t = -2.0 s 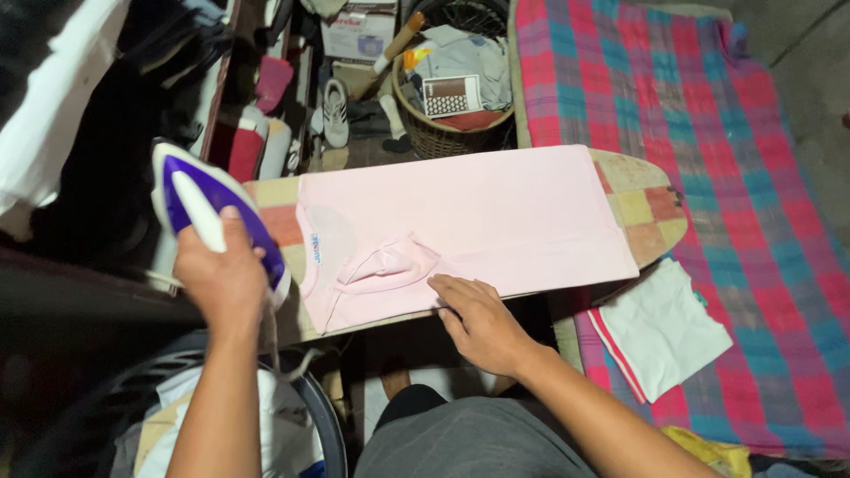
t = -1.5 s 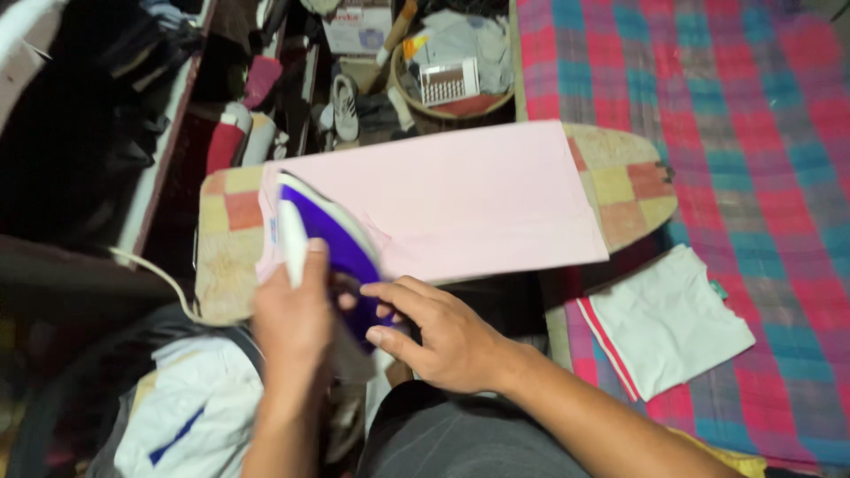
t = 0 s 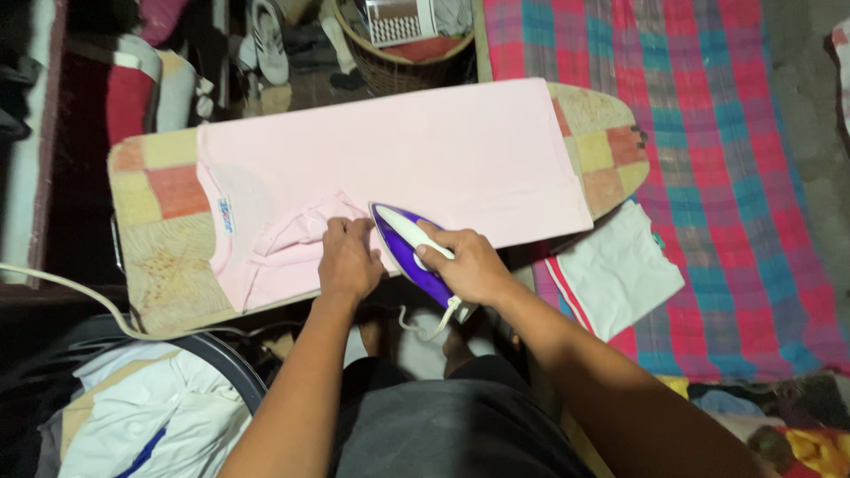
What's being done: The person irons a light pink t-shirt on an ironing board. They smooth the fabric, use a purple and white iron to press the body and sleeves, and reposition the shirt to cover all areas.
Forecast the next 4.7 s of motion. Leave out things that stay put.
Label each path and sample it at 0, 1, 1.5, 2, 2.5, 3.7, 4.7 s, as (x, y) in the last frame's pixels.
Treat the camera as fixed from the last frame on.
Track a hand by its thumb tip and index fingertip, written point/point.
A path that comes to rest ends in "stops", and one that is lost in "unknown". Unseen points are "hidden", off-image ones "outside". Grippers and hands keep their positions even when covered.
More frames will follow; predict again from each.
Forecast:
purple and white iron: (418, 255) (447, 254) (471, 251) (460, 249) (472, 248) (565, 227) (422, 248)
left hand: (378, 256)/(371, 223) (372, 265)/(370, 218) (370, 265)/(368, 218) (365, 266)/(363, 218) (398, 236)/(397, 214) (415, 237)/(403, 214) (366, 261)/(344, 229)
right hand: (421, 249)/(422, 225) (452, 251)/(447, 225) (478, 247)/(473, 222) (469, 241)/(461, 217) (482, 243)/(476, 218) (579, 215)/(568, 194) (423, 247)/(417, 222)

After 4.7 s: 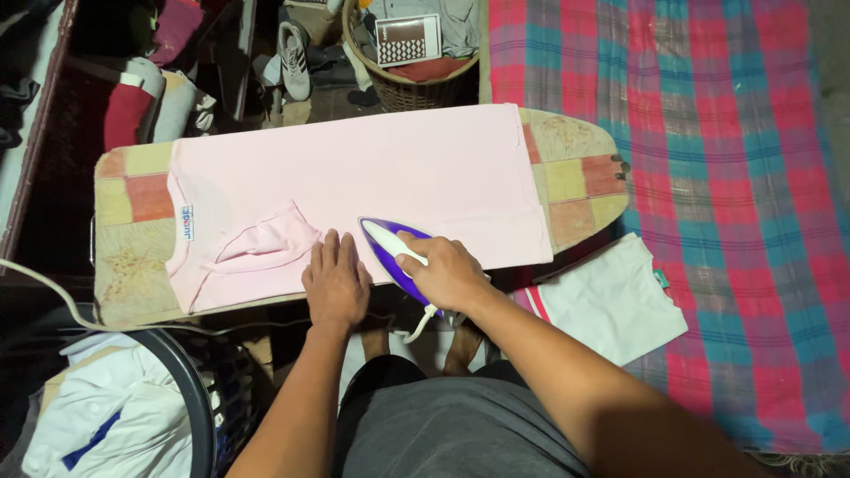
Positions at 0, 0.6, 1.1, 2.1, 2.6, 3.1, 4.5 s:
purple and white iron: (402, 260) (396, 262) (498, 259) (421, 265) (393, 266) (329, 274) (272, 290)
left hand: (361, 267)/(345, 236) (360, 271)/(344, 235) (364, 267)/(346, 233) (311, 302)/(289, 279) (285, 314)/(262, 292) (257, 315)/(232, 293) (218, 294)/(202, 284)
right hand: (399, 259)/(403, 235) (391, 257)/(397, 232) (504, 249)/(504, 229) (438, 281)/(424, 253) (408, 277)/(393, 260) (340, 281)/(324, 260) (276, 301)/(270, 272)

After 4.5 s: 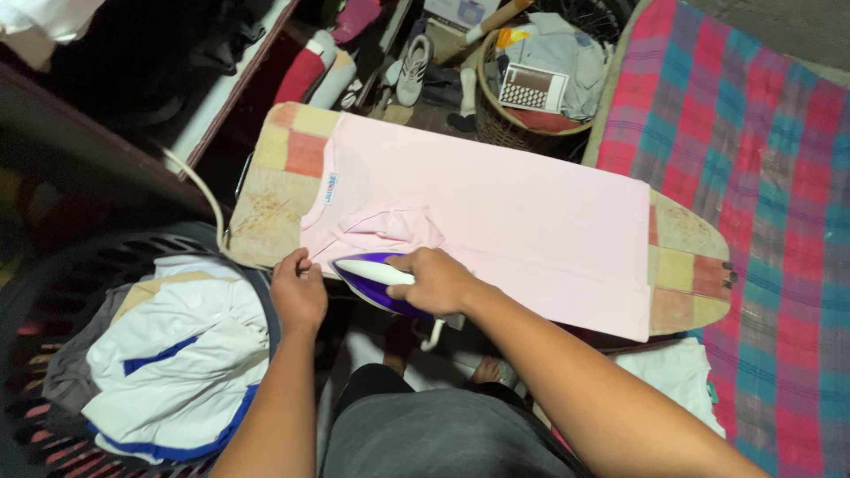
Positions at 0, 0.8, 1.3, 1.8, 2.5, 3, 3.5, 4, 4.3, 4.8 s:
purple and white iron: (388, 281) (409, 291) (416, 294) (388, 281) (427, 295) (397, 286) (417, 290) (390, 284) (474, 305) (547, 301)
left hand: (316, 266)/(305, 252) (311, 268)/(306, 260) (312, 270)/(313, 260) (325, 267)/(325, 258) (313, 272)/(314, 263) (308, 272)/(308, 261) (315, 267)/(308, 260) (302, 272)/(298, 263) (326, 278)/(331, 268) (467, 310)/(480, 278)
right hand: (392, 294)/(388, 264) (415, 303)/(411, 273) (426, 307)/(422, 277) (391, 291)/(398, 262) (434, 307)/(431, 278) (403, 296)/(397, 269) (426, 300)/(424, 272) (395, 294)/(398, 265) (480, 315)/(479, 288) (554, 305)/(553, 280)

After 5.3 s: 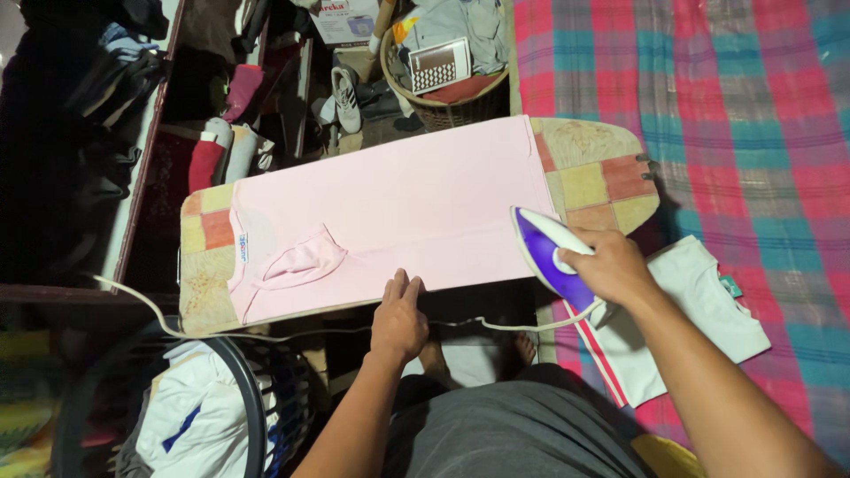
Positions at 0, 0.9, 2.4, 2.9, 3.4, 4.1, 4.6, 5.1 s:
purple and white iron: (558, 258) (480, 276) (285, 309) (280, 310) (287, 309) (288, 311) (307, 303) (412, 296)
left hand: (416, 316)/(415, 279) (380, 329)/(369, 290) (277, 342)/(263, 314) (272, 342)/(259, 313) (277, 345)/(270, 310) (276, 345)/(269, 309) (276, 347)/(268, 314) (350, 301)/(349, 283)
right hand: (562, 255)/(564, 235) (490, 282)/(481, 257) (296, 315)/(296, 286) (294, 316)/(290, 292) (295, 310)/(298, 286) (296, 316)/(301, 287) (317, 305)/(319, 279) (422, 299)/(425, 270)

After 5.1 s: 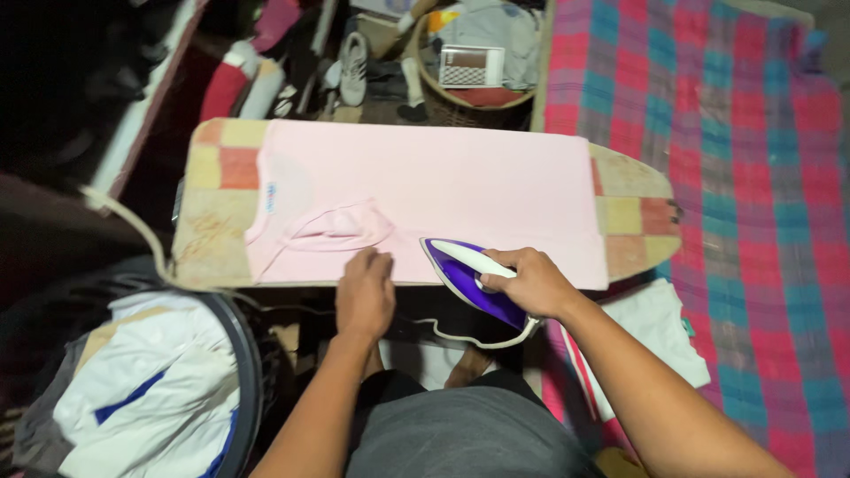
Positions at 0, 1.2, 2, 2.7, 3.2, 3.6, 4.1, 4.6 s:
purple and white iron: (475, 278) (607, 289) (334, 247) (212, 143) (173, 135) stops
light pink t-shirt: (429, 207) (429, 207) (429, 207) (429, 207) (429, 207) (429, 207) (422, 165) (430, 184)
left hand: (388, 275)/(388, 257) (407, 279)/(405, 239) (344, 274)/(337, 266) (234, 191)/(226, 162) (210, 185)/(167, 164) (300, 224)/(288, 202) (300, 218)/(293, 202) (319, 172)/(319, 175)
right hand: (485, 281)/(481, 255) (601, 284)/(608, 264) (360, 301)/(344, 258) (405, 301)/(411, 287) (399, 237)/(403, 226) (354, 184)/(349, 162) (368, 193)/(372, 189) (395, 199)/(396, 193)

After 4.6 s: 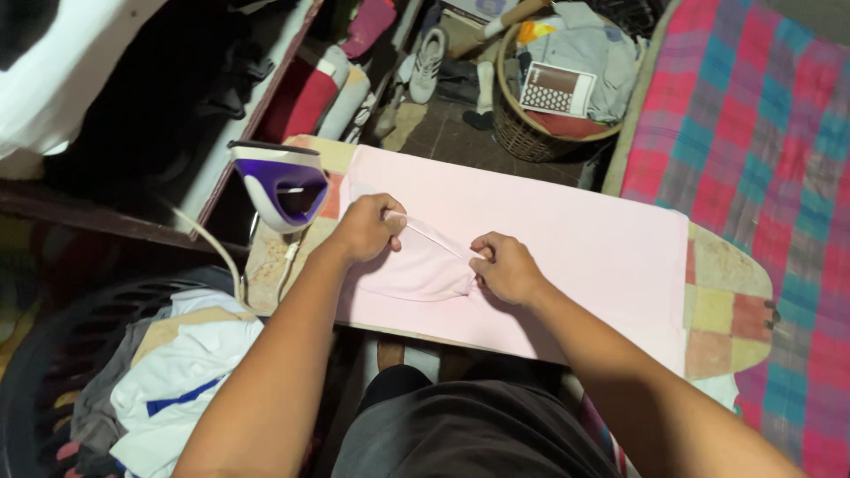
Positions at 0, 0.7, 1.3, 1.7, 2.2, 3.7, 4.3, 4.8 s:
left hand: (405, 221)/(404, 222) (392, 202)/(392, 209) (378, 251)/(378, 241) (370, 303)/(378, 287) (373, 303)/(376, 293) (364, 261)/(356, 248) (366, 293)/(352, 284) (369, 298)/(354, 286)
right hand: (474, 262)/(475, 252) (466, 264)/(467, 258) (466, 296)/(462, 288) (463, 327)/(462, 315) (461, 336)/(459, 322) (472, 332)/(454, 294) (455, 345)/(431, 319) (477, 347)/(442, 313)

